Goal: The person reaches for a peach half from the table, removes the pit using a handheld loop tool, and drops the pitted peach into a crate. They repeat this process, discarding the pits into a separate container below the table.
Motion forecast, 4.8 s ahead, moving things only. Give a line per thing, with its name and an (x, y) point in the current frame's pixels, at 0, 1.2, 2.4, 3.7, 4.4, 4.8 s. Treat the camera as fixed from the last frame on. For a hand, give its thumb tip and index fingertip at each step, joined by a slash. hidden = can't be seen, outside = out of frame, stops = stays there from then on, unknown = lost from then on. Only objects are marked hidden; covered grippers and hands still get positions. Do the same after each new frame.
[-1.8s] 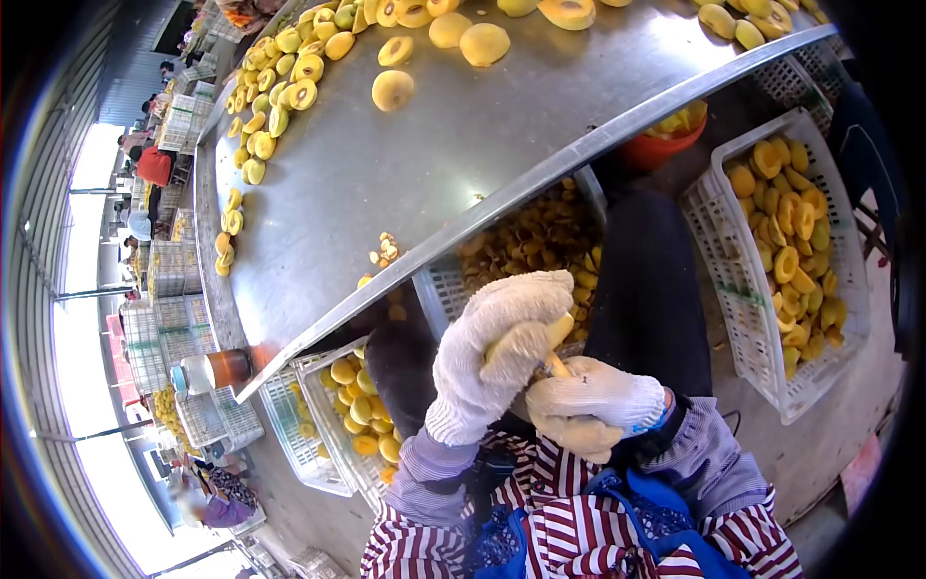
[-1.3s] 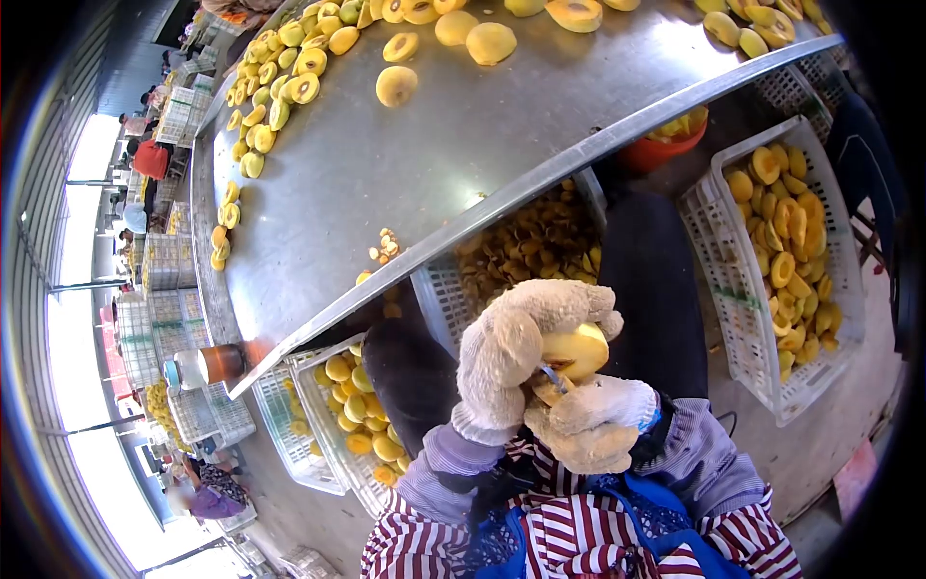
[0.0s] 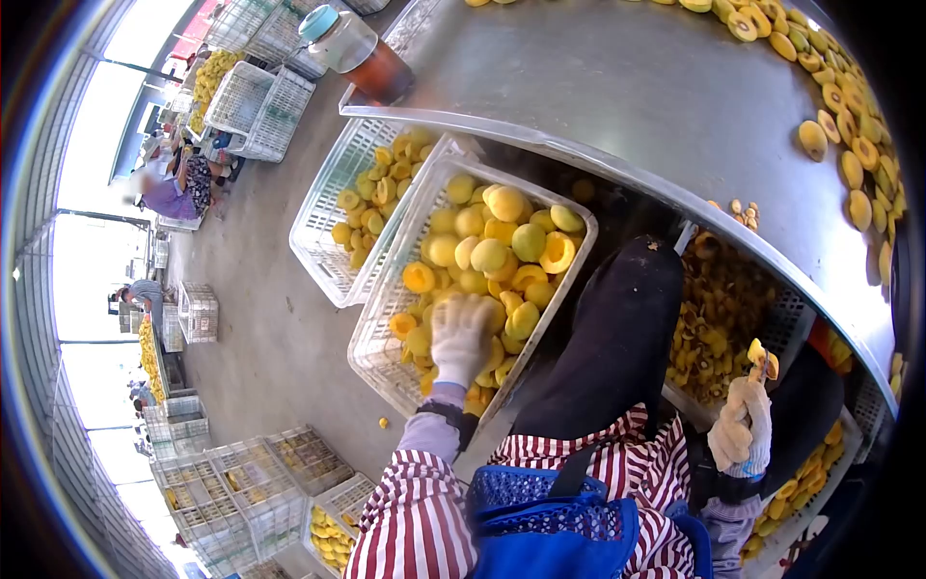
loop pitting tool with wooden handle: (758, 369) (717, 336) (738, 360) (819, 404) (843, 355) (842, 357)
left hand: (476, 328)/(475, 304) (485, 206)/(474, 176) (471, 321)/(467, 280) (836, 418)/(844, 399) unknown
right hand: (753, 382)/(749, 414) (710, 354)/(704, 377) (734, 374)/(723, 400) (815, 418)/(796, 421) (840, 372)/(825, 385) (835, 364)/(827, 350)

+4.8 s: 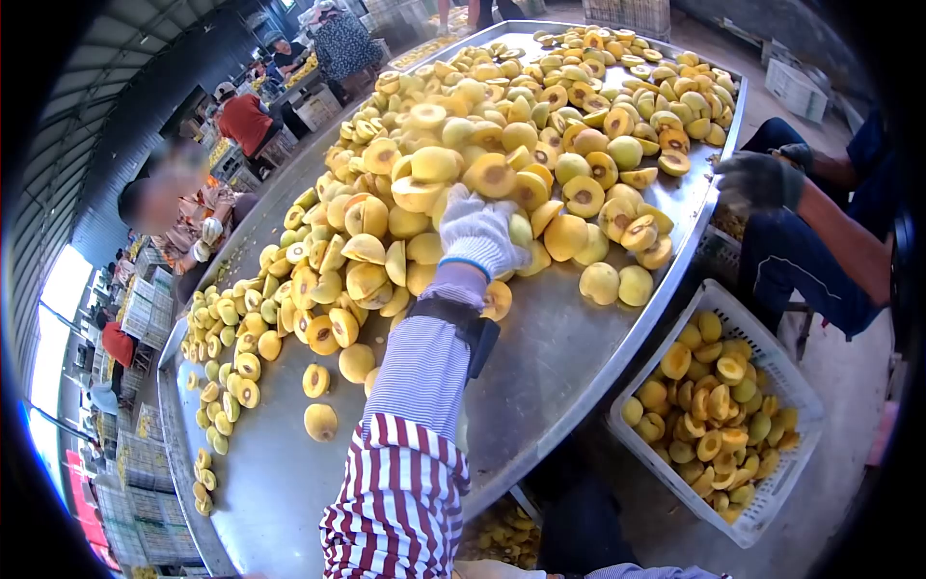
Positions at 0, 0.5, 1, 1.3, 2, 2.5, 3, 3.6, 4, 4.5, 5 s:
loop pitting tool with wooden handle: (437, 572) (441, 571) (437, 570) (434, 572) (436, 572) (438, 577) (466, 574) (453, 568) (447, 569) stops
yellow peach half: hidden hidden hidden hidden hidden hidden hidden hidden hidden (463, 306) (431, 447)
orange-yellow peach half with pit: (495, 300) (467, 434) (456, 436) (456, 436) (456, 436) (456, 436) hidden hidden hidden hidden hidden
pale green peach half: (517, 230) (435, 395) (432, 485) (432, 485) (432, 485) (432, 485) hidden hidden hidden hidden hidden
yellow peach half: (566, 237) (566, 237) (566, 237) (566, 237) (566, 237) (566, 237) (566, 237) (471, 466) (454, 471) stops
left hand: (526, 252)/(509, 220) (451, 405)/(436, 368) (444, 280)/(410, 231) (440, 406)/(425, 365) (487, 282)/(477, 238) (569, 297)/(562, 246) (578, 283)/(566, 246) (442, 496)/(439, 455) (487, 335)/(476, 298) (477, 328)/(464, 288) (453, 466)/(429, 425)

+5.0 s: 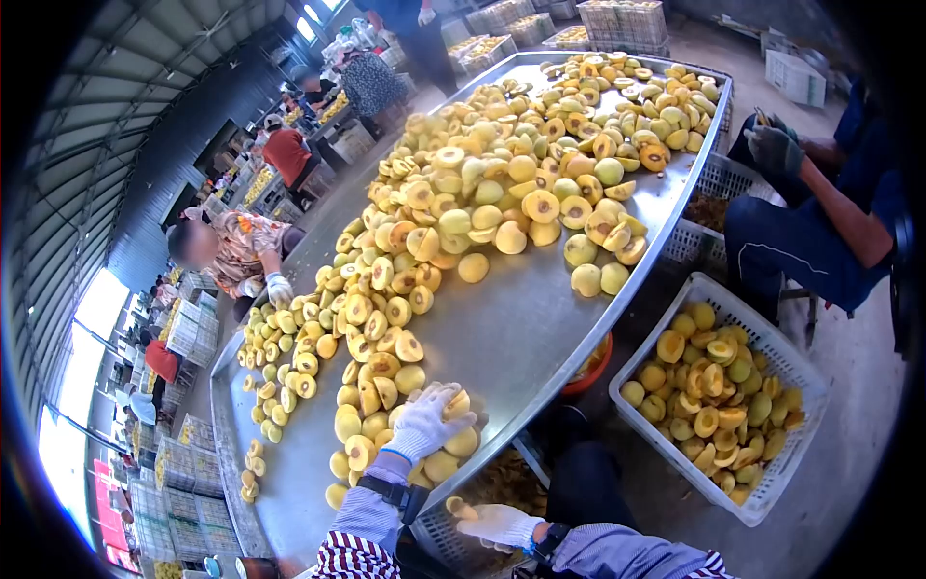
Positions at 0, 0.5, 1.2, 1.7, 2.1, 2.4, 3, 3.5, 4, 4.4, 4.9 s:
loop pitting tool with wooden handle: (460, 508) (459, 520) (443, 576) outside outside outside outside outside outside outside outside
yellow peach half: (456, 405) (370, 542) outside outside outside (355, 577) outside outside outside outside outside
left hand: (472, 419)/(455, 389) (369, 548)/(377, 527) outside/(391, 563) outside/(356, 569) outside/(345, 560) outside/(351, 556) outside/(337, 566) outside/(324, 564) outside/(348, 575) outside/(333, 558) outside/(326, 569)
right hand: (461, 528)/(467, 532) (458, 537)/(466, 539) outside outside outside outside outside outside outside outside outside

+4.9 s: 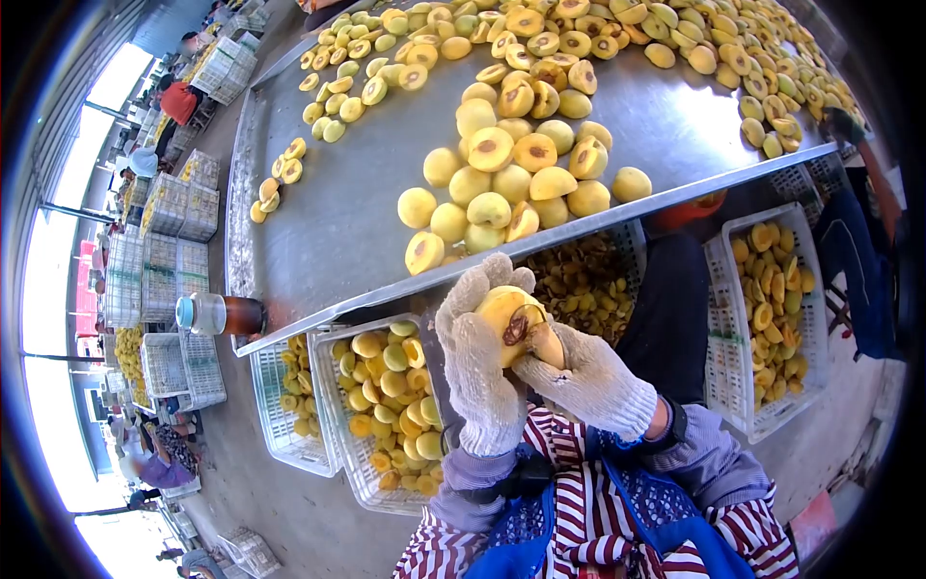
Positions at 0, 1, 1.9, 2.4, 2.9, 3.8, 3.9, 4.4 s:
loop pitting tool with wooden handle: (544, 342) (560, 365) (553, 381) (562, 338) (523, 345) (538, 338) (554, 341) (552, 331)
yellow peach half: (508, 321) hidden (559, 344) (400, 353) hidden hidden hidden hidden
yellow peach half: (424, 252) (424, 252) (424, 252) (424, 252) (428, 245) (525, 301) (535, 299) hidden
peach pit with yellow flesh: hidden hidden (565, 363) (560, 314) hidden hidden hidden hidden
left hand: (465, 327)/(481, 273) (536, 348)/(521, 298) (500, 319)/(575, 288) (386, 338)/(372, 327) (425, 234)/(406, 224) (508, 306)/(504, 272) (532, 305)/(523, 266) (526, 290)/(523, 261)
right hand: (514, 371)/(515, 342) (529, 394)/(529, 405) (563, 390)/(581, 423) (569, 368)/(565, 391) (500, 375)/(508, 377) (515, 376)/(518, 383) (528, 382)/(528, 386) (528, 357)/(534, 371)

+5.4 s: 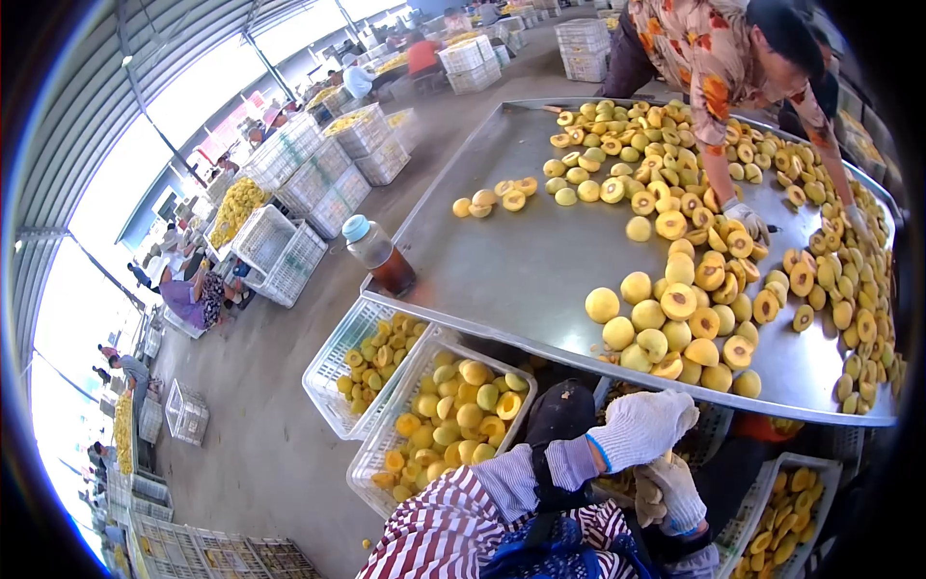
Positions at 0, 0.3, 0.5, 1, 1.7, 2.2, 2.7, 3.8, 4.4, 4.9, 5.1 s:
yellow peach half: hidden hidden hidden (704, 430) (713, 437) (722, 431) (618, 398) hidden hidden hidden hidden
yellow peach half: (618, 333) (618, 333) (618, 333) (618, 333) (618, 333) (618, 333) (618, 333) (653, 396) (691, 420) (699, 422) (699, 421)
left hand: (682, 420)/(677, 417) (679, 427)/(676, 424) (683, 432)/(690, 421) (691, 436)/(694, 404) (707, 443)/(717, 420) (711, 398)/(718, 406) (587, 368)/(600, 367) (640, 358)/(664, 366) (692, 402)/(699, 394) (694, 408)/(706, 396) (701, 410)/(708, 398)
right hand: (646, 456)/(641, 466) (644, 459)/(636, 477) (652, 463)/(654, 491) (663, 464)/(657, 478) (679, 472)/(669, 493) (671, 477)/(651, 490) (658, 486)/(647, 495) (641, 447)/(643, 442) (647, 464)/(641, 455) (645, 463)/(645, 455) (654, 465)/(646, 468)

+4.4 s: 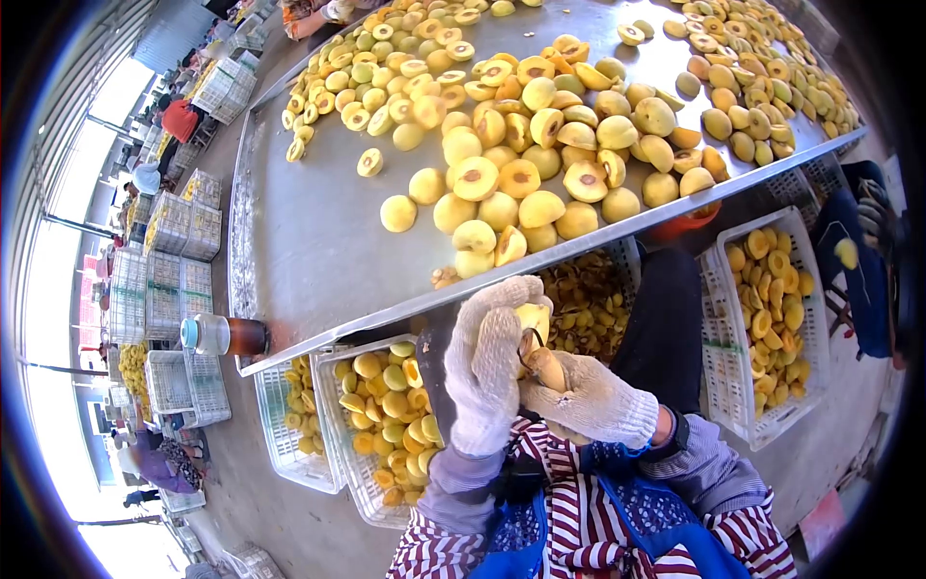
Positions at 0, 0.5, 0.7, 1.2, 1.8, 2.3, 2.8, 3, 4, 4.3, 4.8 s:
loop pitting tool with wooden handle: (544, 366) (547, 367) (555, 368) (549, 391) (540, 376) hidden hidden hidden (555, 342) (551, 337) (536, 328)
yellow peach half: (530, 327) (533, 332) (540, 323) (560, 360) hidden hidden hidden hidden hidden hidden hidden
greenish-yellow peach half: (473, 239) (473, 239) (473, 239) (473, 239) (473, 239) (473, 239) (473, 239) (473, 239) (473, 239) (485, 232) (497, 298)
left hand: (505, 313)/(522, 287) (499, 331)/(525, 291) (526, 315)/(535, 287) (524, 327)/(575, 310) (406, 367)/(380, 345) (525, 387)/(534, 370) (547, 377)/(535, 373) (460, 342)/(438, 316) (414, 277)/(411, 265) (487, 240)/(474, 212) (448, 279)/(482, 252)
right hand: (521, 395)/(517, 380) (520, 394)/(524, 375) (523, 399)/(523, 401) (558, 421)/(547, 443) (535, 410)/(541, 416) (533, 393)/(541, 393) (517, 391)/(533, 403) (521, 387)/(538, 400) (556, 356)/(552, 347) (543, 359)/(543, 341) (519, 353)/(532, 322)

